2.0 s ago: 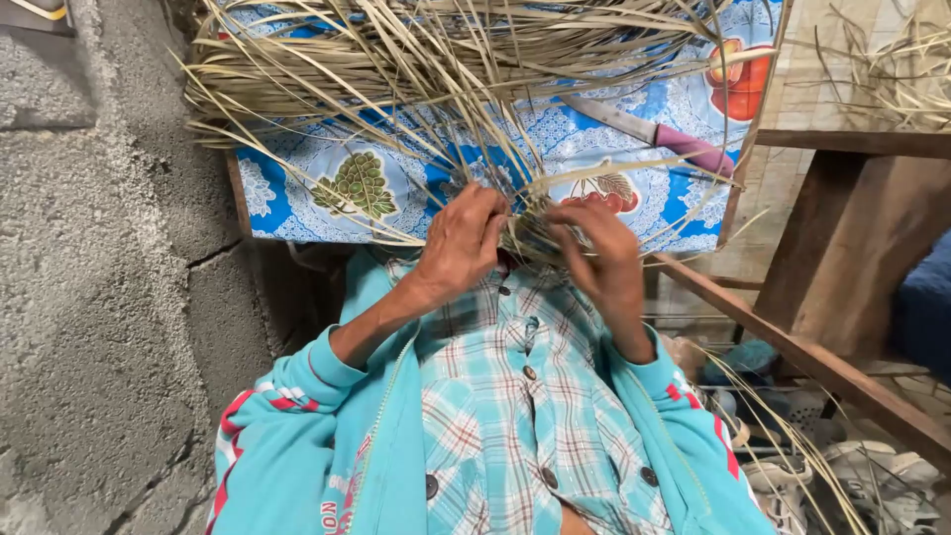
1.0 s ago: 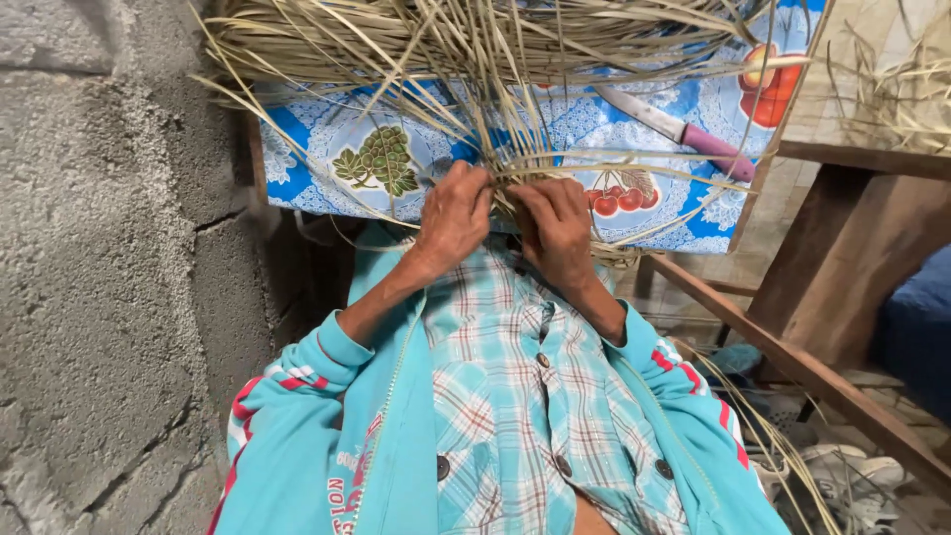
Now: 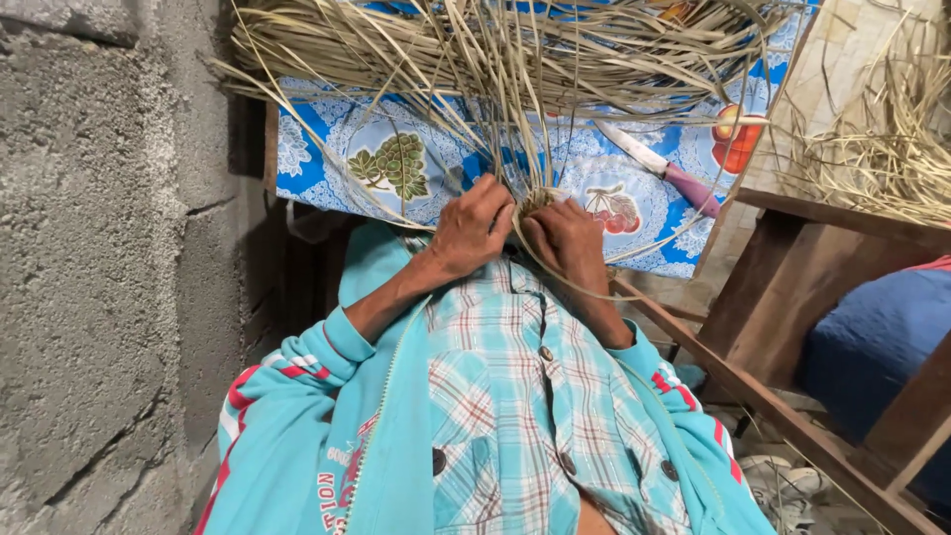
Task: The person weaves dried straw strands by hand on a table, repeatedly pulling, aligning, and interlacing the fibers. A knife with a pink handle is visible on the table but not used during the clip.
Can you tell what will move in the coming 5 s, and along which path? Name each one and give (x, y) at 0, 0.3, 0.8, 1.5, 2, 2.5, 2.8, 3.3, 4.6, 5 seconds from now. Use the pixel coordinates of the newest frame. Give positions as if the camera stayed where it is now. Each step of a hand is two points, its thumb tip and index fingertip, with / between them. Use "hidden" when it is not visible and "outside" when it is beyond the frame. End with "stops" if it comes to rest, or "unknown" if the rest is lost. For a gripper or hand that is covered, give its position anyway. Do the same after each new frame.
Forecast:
partly woven straw bundle: (528, 201) (527, 199) (531, 204) (526, 194) (534, 197) (541, 206) (541, 206) (544, 188) (562, 199) (536, 203)
left hand: (510, 202)/(506, 211) (512, 204)/(509, 214) (511, 206)/(511, 210) (513, 195)/(514, 208) (521, 205)/(518, 211) (522, 204)/(521, 210) (517, 196)/(518, 202) (527, 190)/(523, 193) (545, 191)/(535, 194) (401, 103)/(380, 75)
right hand: (526, 220)/(526, 226) (522, 219)/(521, 228) (558, 198)/(559, 203) (523, 214)/(523, 208) (534, 217)/(534, 229) (559, 199)/(555, 193) (901, 216)/(905, 243) (551, 179)/(546, 172) (842, 327)/(825, 307) (532, 222)/(554, 185)

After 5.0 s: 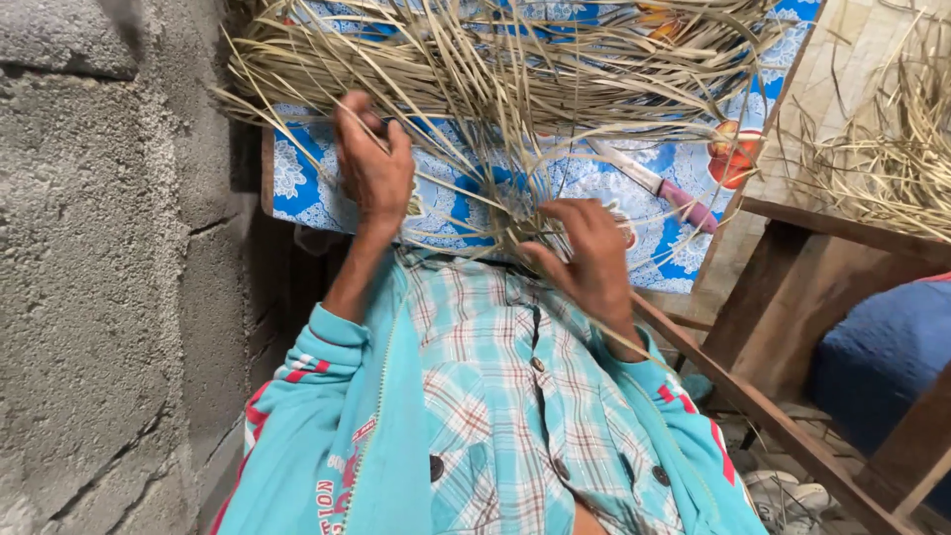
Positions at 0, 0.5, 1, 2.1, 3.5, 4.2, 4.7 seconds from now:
partly woven straw bundle: (523, 226) (522, 220) (514, 219) (517, 225) (534, 225) (545, 232) (538, 232)
left hand: (390, 127)/(368, 102) (523, 175)/(505, 173) (493, 66)/(491, 84) (504, 234)/(502, 235) (516, 224)/(521, 227) (528, 236)/(540, 225) (520, 226)/(513, 233)
right hand: (517, 247)/(540, 209) (510, 238)/(522, 223) (515, 233)/(515, 225) (527, 235)/(526, 219) (539, 243)/(536, 244) (575, 229)/(563, 219) (548, 253)/(554, 249)

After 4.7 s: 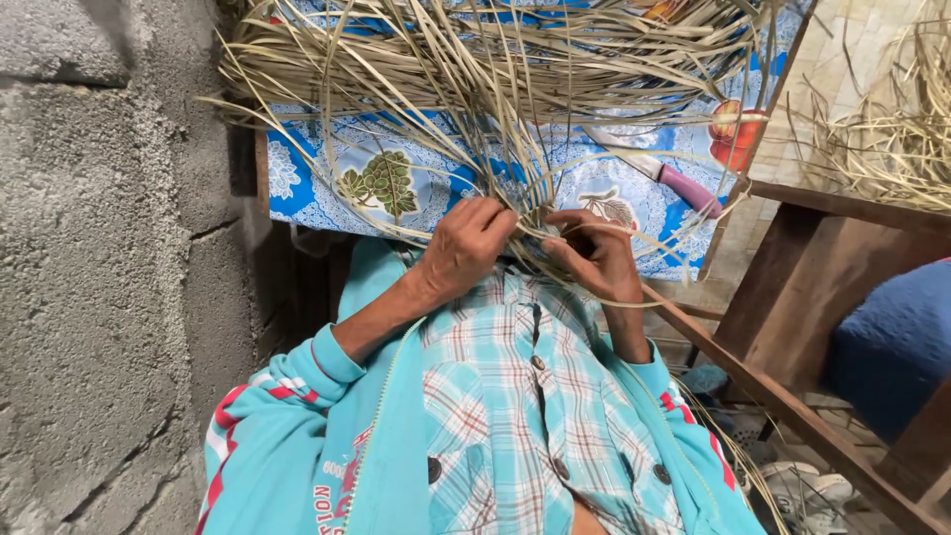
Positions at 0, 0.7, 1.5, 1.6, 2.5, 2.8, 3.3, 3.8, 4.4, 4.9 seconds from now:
partly woven straw bundle: (532, 226) (518, 230) (508, 232) (506, 226) (521, 229) (530, 228) stops
left hand: (513, 221)/(507, 228) (502, 222)/(496, 229) (486, 239)/(486, 243) (493, 239)/(491, 239) (505, 228)/(507, 233) (514, 229)/(516, 236) (512, 229)/(515, 232) (518, 221)/(522, 226) (523, 223)/(527, 227) (523, 228)/(522, 231)
right hand: (542, 247)/(549, 243) (535, 240)/(534, 238) (525, 245)/(518, 238) (507, 244)/(504, 229) (528, 267)/(530, 271) (528, 244)/(525, 251) (538, 220)/(540, 207) (544, 255)/(543, 263) (535, 241)/(532, 241) (535, 236)/(528, 241)

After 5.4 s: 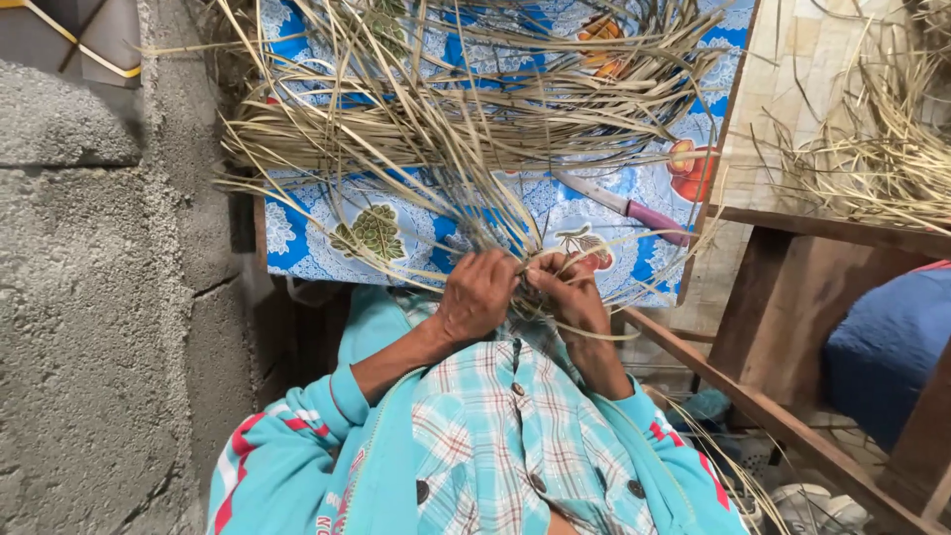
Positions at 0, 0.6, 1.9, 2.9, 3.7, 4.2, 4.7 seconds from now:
partly woven straw bundle: (523, 267) (524, 258) (513, 249) (505, 257) (501, 257) stops
left hand: (520, 276)/(516, 268) (508, 240)/(504, 253) (492, 235)/(490, 246) (479, 213)/(462, 224) (483, 254)/(478, 263) (472, 258)/(480, 262) (483, 263)/(480, 266)
right hand: (521, 271)/(523, 269) (529, 292)/(529, 263) (507, 271)/(509, 267) (504, 270)/(504, 275) (490, 275)/(497, 272) (486, 271)/(493, 275) (493, 256)/(494, 269)

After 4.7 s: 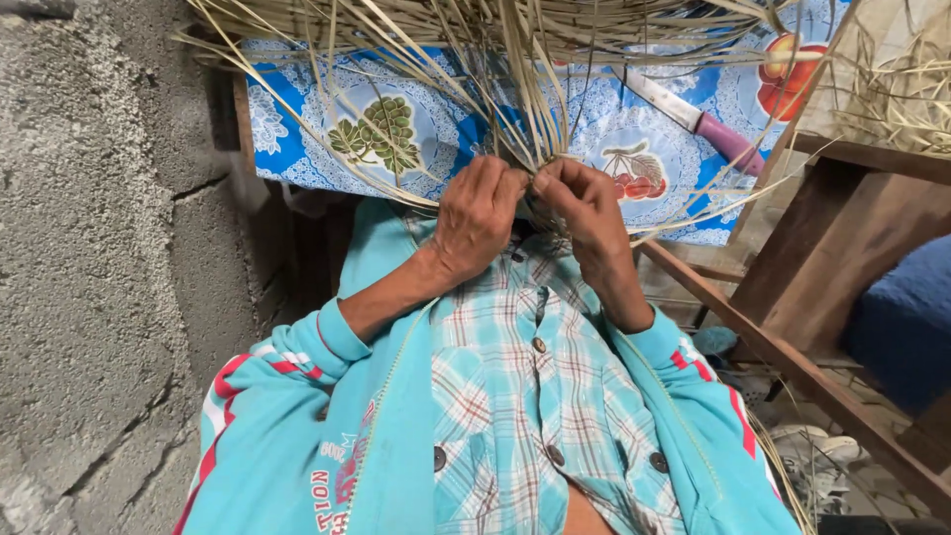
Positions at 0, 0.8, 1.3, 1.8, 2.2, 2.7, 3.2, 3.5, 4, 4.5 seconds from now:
partly woven straw bundle: (535, 175) (524, 179) (534, 175) (543, 172) (548, 179) (534, 169) (550, 184) (541, 178) (551, 176) (559, 180)
left hand: (521, 183)/(517, 187) (506, 177)/(492, 182) (510, 158)/(501, 177) (517, 164)/(506, 175) (567, 164)/(535, 189) (552, 161)/(539, 187) (564, 162)/(543, 198) (563, 167)/(540, 197) (554, 165)/(531, 144) (576, 104)/(570, 107)
right hand: (536, 176)/(535, 192) (495, 218)/(476, 201) (557, 278)/(555, 281) (856, 228)/(853, 230) (571, 176)/(575, 175) (548, 203)/(552, 195) (620, 180)/(620, 174) (547, 105)/(558, 98) (573, 72)/(579, 96) (590, 97)/(584, 112)

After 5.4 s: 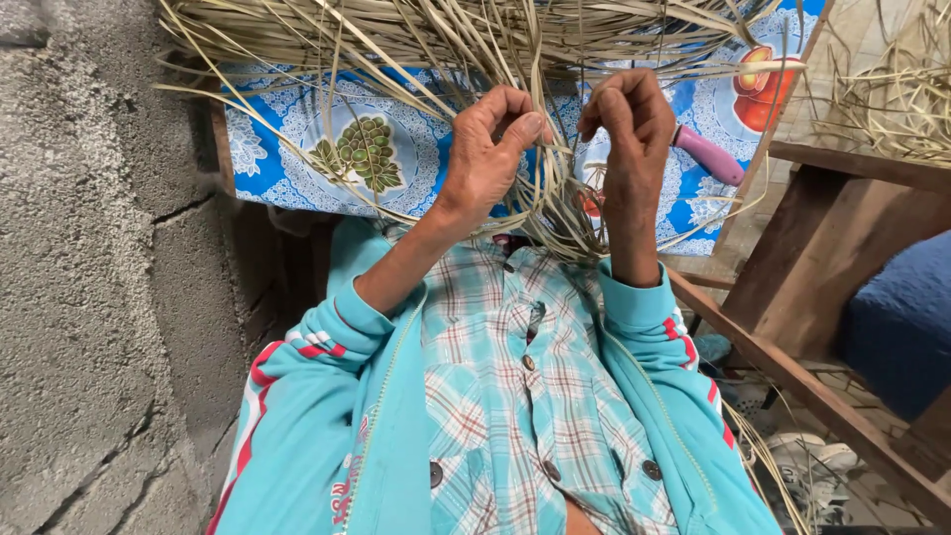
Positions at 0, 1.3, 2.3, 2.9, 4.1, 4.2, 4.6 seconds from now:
partly woven straw bundle: (547, 201) (569, 185) (589, 210) stops
knife with pink handle: (678, 137) (678, 137) (694, 184) (762, 126) (723, 215) (746, 288) (675, 241)
left hand: (540, 115)/(540, 127) (546, 116)/(539, 105) (702, 61)/(704, 64) (712, 103)/(710, 114) (685, 107)/(682, 133) (657, 38)/(667, 69) (715, 189)/(688, 178)
right hand: (604, 92)/(601, 102) (586, 191)/(588, 175) (696, 193)/(702, 193) (747, 140)/(746, 135) (741, 218)/(712, 242) (736, 261)/(726, 293) (650, 241)/(656, 251)

